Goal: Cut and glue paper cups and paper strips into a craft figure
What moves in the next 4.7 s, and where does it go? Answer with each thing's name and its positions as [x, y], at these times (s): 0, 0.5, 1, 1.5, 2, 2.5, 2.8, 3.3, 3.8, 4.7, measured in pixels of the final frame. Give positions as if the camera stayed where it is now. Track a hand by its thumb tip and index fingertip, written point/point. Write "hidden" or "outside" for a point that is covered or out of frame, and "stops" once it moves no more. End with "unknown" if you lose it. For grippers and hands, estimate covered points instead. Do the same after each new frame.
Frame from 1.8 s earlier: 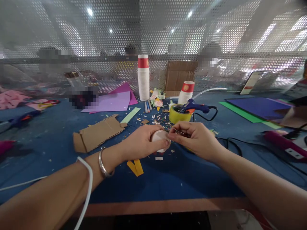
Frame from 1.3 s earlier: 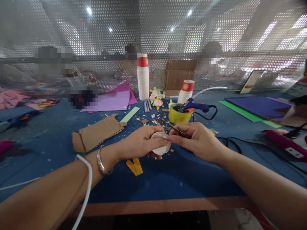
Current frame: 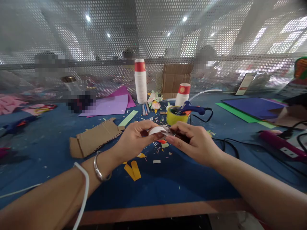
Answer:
white paper cup bottom: [158, 132] [161, 136] [161, 136] [157, 136] [161, 136] [162, 135] [163, 136] [161, 141] [153, 122] [156, 125]
small dark-handled scissors: [175, 134] [177, 137] [176, 137] [176, 129] [177, 129] [178, 130] [179, 129] [176, 133] [172, 133] [172, 136]
left hand: [166, 135]/[164, 135] [166, 140]/[162, 142] [168, 140]/[165, 142] [167, 136]/[162, 137] [167, 143]/[161, 138] [164, 137]/[164, 134] [169, 145]/[167, 135] [164, 157]/[157, 145] [158, 134]/[150, 129] [160, 135]/[154, 134]
right hand: [165, 138]/[171, 138] [165, 143]/[177, 146] [166, 140]/[180, 146] [169, 128]/[178, 136] [167, 128]/[170, 135] [165, 134]/[168, 134] [167, 133]/[168, 133] [164, 142]/[167, 139] [165, 136]/[166, 138] [163, 138]/[173, 146]

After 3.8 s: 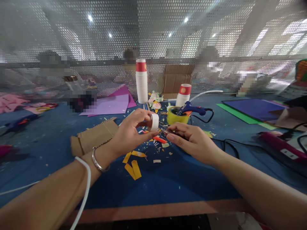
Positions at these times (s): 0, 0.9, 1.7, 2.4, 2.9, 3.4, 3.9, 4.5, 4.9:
white paper cup bottom: [153, 122] [157, 125] [157, 125] [156, 127] [157, 130] [155, 132] [152, 136] [158, 147] [158, 151]
small dark-handled scissors: [173, 133] [173, 136] [173, 137] hidden hidden hidden [173, 137] [173, 139] [176, 140]
left hand: [159, 134]/[151, 129] [160, 135]/[155, 133] [160, 135]/[155, 135] [160, 138]/[162, 119] [160, 139]/[164, 124] [155, 137]/[163, 129] [158, 133]/[158, 137] [168, 149]/[164, 151] [169, 151]/[166, 153]
right hand: [166, 135]/[166, 138] [164, 138]/[174, 146] [164, 139]/[177, 148] [166, 135]/[177, 145] [166, 137]/[179, 147] [164, 138]/[179, 147] [165, 140]/[178, 145] [164, 143]/[167, 146] [163, 145]/[168, 150]

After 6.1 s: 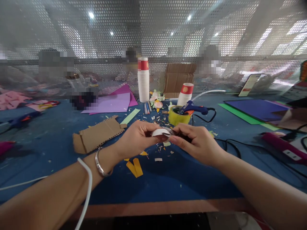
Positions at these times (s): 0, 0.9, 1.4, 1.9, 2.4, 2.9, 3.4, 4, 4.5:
white paper cup bottom: [161, 134] [160, 140] [160, 138] [156, 136] [158, 136] [155, 124] [157, 129] [160, 133] [154, 126]
small dark-handled scissors: [177, 135] [177, 137] hidden hidden hidden [171, 126] [171, 128] [173, 128] [173, 125]
left hand: [169, 139]/[169, 139] [169, 144]/[164, 146] [168, 144]/[167, 136] [163, 125]/[160, 130] [162, 125]/[160, 127] [161, 128]/[156, 122] [168, 132]/[156, 129] [169, 135]/[156, 132] [154, 119]/[152, 118]
right hand: [168, 137]/[175, 142] [169, 136]/[178, 145] [169, 130]/[178, 141] [171, 123]/[174, 135] [169, 125]/[173, 137] [168, 128]/[174, 138] [167, 130]/[174, 138] [169, 129]/[174, 139] [170, 128]/[178, 137]

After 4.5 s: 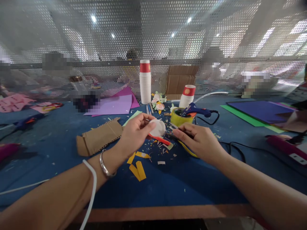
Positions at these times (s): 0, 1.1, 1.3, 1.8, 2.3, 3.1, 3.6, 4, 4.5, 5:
white paper cup bottom: [157, 128] [153, 142] [157, 148] stops
small dark-handled scissors: [176, 128] [171, 151] [172, 150] [172, 150] [174, 153] [178, 157] stops
blue hot glue gun: [197, 111] [197, 111] [197, 111] [197, 111] [197, 111] [197, 111] [195, 108] [197, 99] [209, 88] [209, 88]
small brown cardboard piece: hidden hidden [146, 123] [146, 123] [146, 123] [150, 128] [148, 124] stops
left hand: [157, 122]/[155, 120] [152, 131]/[152, 137] [156, 136]/[154, 143] [135, 130]/[134, 137] [127, 126]/[125, 128] [152, 127]/[152, 127] [150, 126]/[150, 120] [149, 121]/[148, 120] [149, 123]/[147, 116] [152, 125]/[149, 118]
right hand: [173, 131]/[181, 140] [171, 153]/[169, 150] [173, 153]/[169, 150] [175, 151]/[169, 149] [175, 155]/[170, 152] [176, 138]/[175, 140] [193, 110]/[198, 112] [201, 103]/[206, 109] [210, 92]/[211, 98] [207, 98]/[204, 99]

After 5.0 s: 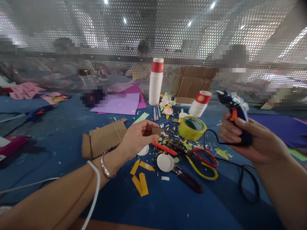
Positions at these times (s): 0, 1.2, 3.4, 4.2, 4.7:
blue hot glue gun: [236, 109] [195, 132] hidden [205, 121] [206, 129]
left hand: [161, 137]/[158, 128] [164, 141]/[162, 132] [160, 132]/[162, 126] [160, 133]/[161, 128] [155, 129]/[157, 124]
right hand: [232, 121]/[226, 119] [193, 144]/[203, 154] unknown

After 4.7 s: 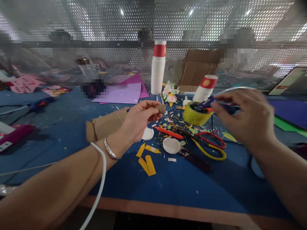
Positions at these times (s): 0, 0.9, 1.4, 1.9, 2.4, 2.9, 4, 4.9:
small brown cardboard piece: [162, 109] [165, 113] [171, 124] [173, 125] hidden hidden hidden hidden
yellow paper strip: [151, 165] [155, 161] [181, 123] [181, 124] [182, 123] [182, 124] [183, 123] [185, 120]
left hand: [159, 110]/[160, 105] [164, 115]/[161, 110] [177, 130]/[179, 123] [182, 130]/[179, 126] [183, 131]/[179, 129] [183, 130]/[179, 129] [183, 127]/[177, 128] [184, 126]/[177, 126]
right hand: [211, 105]/[212, 102] [161, 158]/[163, 160] [182, 121]/[186, 123] [182, 121]/[185, 123] [182, 121]/[185, 123] [181, 122]/[186, 123] [182, 121]/[186, 123] [180, 123]/[182, 127]

